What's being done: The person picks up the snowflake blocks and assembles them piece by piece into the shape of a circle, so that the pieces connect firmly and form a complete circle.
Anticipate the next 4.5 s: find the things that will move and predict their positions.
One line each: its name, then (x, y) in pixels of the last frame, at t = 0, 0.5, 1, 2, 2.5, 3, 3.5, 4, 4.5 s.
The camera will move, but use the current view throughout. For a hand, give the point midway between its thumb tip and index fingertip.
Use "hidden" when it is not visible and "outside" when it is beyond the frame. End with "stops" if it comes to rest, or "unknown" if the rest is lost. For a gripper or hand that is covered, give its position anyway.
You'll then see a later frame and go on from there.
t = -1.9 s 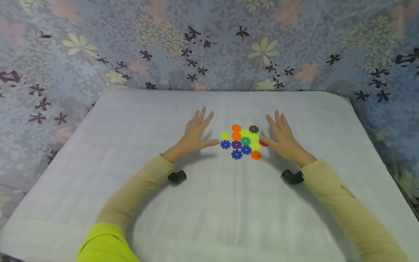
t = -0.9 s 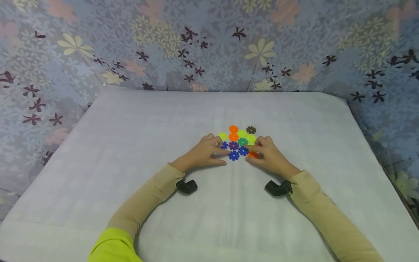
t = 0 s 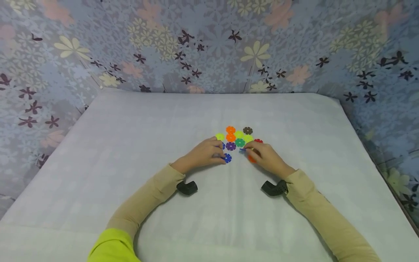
blue snowflake block: (227, 158) (227, 157) (225, 143) (226, 142) (226, 141) (224, 137) stops
blue snowflake block: (243, 150) (246, 145) (237, 138) (236, 143) (236, 143) (231, 142) (230, 138) stops
purple snowflake block: (230, 146) (230, 146) (230, 146) (230, 146) (230, 146) (230, 146) (233, 148) (240, 141) (242, 138)
left hand: (230, 160) (234, 158) (235, 145) (234, 143) (233, 143) (232, 139) stops
right hand: (250, 150) (253, 143) (243, 138) (240, 142) (239, 143) (243, 138) (237, 153) (246, 138) (246, 137)

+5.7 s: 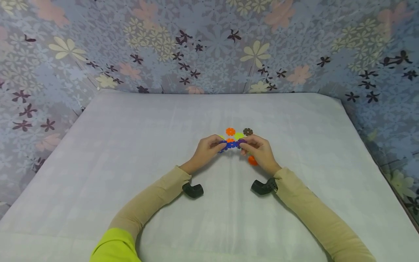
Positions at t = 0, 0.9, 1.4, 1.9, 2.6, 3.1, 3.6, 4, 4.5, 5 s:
blue snowflake block: (224, 143) (224, 145) (223, 145) (226, 152) (219, 154) (219, 154) (219, 156) (220, 158) stops
blue snowflake block: (232, 145) (232, 146) (231, 144) (230, 147) (222, 149) (222, 148) (223, 150) (223, 152) stops
purple snowflake block: (242, 143) (241, 146) (240, 141) (236, 141) (228, 141) (226, 141) (227, 143) (228, 146) stops
orange snowflake block: (230, 140) (230, 140) (230, 140) (230, 140) (235, 143) (235, 149) (237, 142) (238, 144) (237, 145) (235, 146)

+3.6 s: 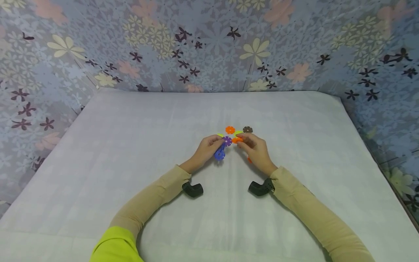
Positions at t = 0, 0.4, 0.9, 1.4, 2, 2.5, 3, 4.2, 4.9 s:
blue snowflake block: (219, 154) (219, 156) (220, 156) (218, 158) (219, 155) (219, 157) (220, 160) (225, 163) (221, 171)
blue snowflake block: (223, 148) (223, 150) (223, 150) (221, 151) (219, 148) (220, 150) (222, 153) (225, 155) (221, 162)
purple snowflake block: (227, 141) (228, 144) (228, 144) (226, 145) (221, 141) (223, 142) (226, 146) (227, 148) (221, 155)
orange snowflake block: (237, 140) (238, 141) (237, 143) (235, 144) (226, 136) (229, 138) (233, 142) (233, 143) (225, 148)
blue snowflake block: hidden hidden hidden hidden (226, 152) (234, 149) (244, 140) (239, 138) (232, 142)
right hand: (242, 141) (243, 141) (242, 144) (239, 145) (231, 154) (236, 149) (245, 137) (244, 135) (239, 141)

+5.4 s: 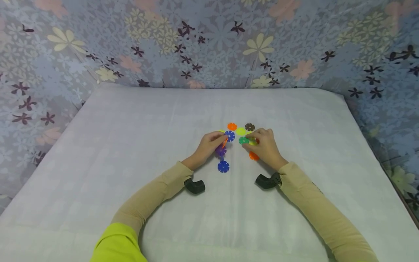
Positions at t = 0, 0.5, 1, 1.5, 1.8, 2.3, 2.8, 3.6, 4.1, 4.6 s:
blue snowflake block: (223, 167) (225, 170) (226, 171) (228, 173) (229, 173) (234, 169) (234, 170) (233, 172) (233, 172) (230, 174)
blue snowflake block: (222, 159) (223, 162) (224, 163) (226, 166) (225, 166) (228, 163) (228, 164) (229, 166) (228, 166) (225, 167)
purple snowflake block: (221, 151) (222, 154) (222, 156) (223, 158) (223, 158) (224, 155) (223, 156) (224, 159) stops
green snowflake block: (244, 140) (243, 141) (240, 139) (239, 141) (238, 141) (233, 134) (234, 136) (237, 140) stops
orange snowflake block: (253, 156) (253, 156) (253, 156) (253, 156) (253, 156) (253, 156) (254, 155) (250, 138) (246, 141) (245, 143)
right hand: (249, 141) (248, 140) (246, 139) (245, 141) (245, 142) (251, 137) (256, 151) (255, 137) (250, 139) (249, 139)

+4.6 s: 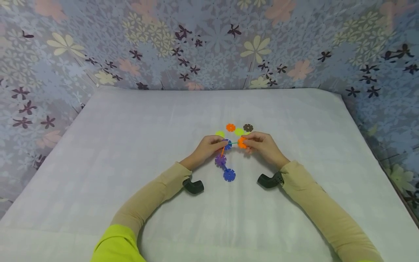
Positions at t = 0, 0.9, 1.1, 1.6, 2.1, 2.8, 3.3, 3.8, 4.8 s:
blue snowflake block: (229, 175) (225, 176) (224, 177) (223, 176) (230, 180) (235, 177) (235, 180) (235, 182) (236, 186)
blue snowflake block: (225, 168) (222, 169) (220, 169) (220, 169) (225, 174) (228, 173) (228, 175) (228, 177) (229, 181)
purple snowflake block: (221, 161) (218, 161) (218, 161) (217, 161) (221, 166) (221, 166) (222, 168) (221, 171) (223, 175)
orange snowflake block: (223, 152) (221, 153) (221, 153) (221, 153) (223, 157) (221, 158) (222, 160) (219, 163) (222, 166)
blue snowflake block: (227, 145) (227, 147) (227, 147) (227, 146) (224, 148) (219, 149) (220, 151) (218, 154) (220, 157)
green snowflake block: (234, 143) (235, 145) (235, 146) (234, 145) (230, 144) (223, 142) (223, 144) (224, 148) (224, 150)
orange snowflake block: (243, 143) (243, 146) (242, 146) (241, 146) (237, 141) (227, 136) (228, 138) (229, 141) (230, 144)
lime yellow snowflake block: hidden hidden hidden hidden hidden (253, 144) (254, 144) (241, 141) (239, 143)
right hand: (247, 140) (247, 144) (245, 145) (244, 142) (246, 139) (254, 143) (254, 145) (248, 142) (246, 145)

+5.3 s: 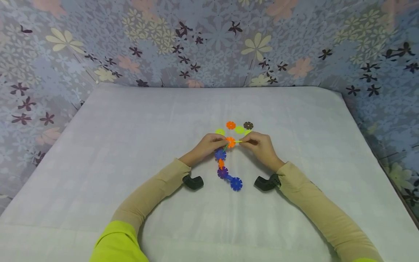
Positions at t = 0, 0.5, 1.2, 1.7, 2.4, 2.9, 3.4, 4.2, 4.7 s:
blue snowflake block: (236, 184) (236, 184) (237, 186) (235, 185) (237, 182) (237, 180) (245, 165) (246, 167) (251, 169)
blue snowflake block: (229, 179) (229, 179) (230, 180) (229, 178) (230, 176) (230, 175) (236, 166) (237, 167) (242, 169)
purple snowflake block: (223, 173) (223, 173) (224, 174) (222, 172) (223, 171) (222, 169) (228, 166) (229, 166) (234, 169)
lime yellow snowflake block: (238, 142) (238, 142) (238, 140) (238, 140) (237, 139) (234, 137) (232, 134) (232, 135) (234, 137)
red snowflake block: hidden hidden (260, 138) (260, 138) (260, 138) (260, 138) (260, 138) (258, 139) (248, 135)
right hand: (245, 143) (245, 144) (235, 155) (228, 167) (232, 165) (239, 175) (245, 166) (264, 140) (253, 138)

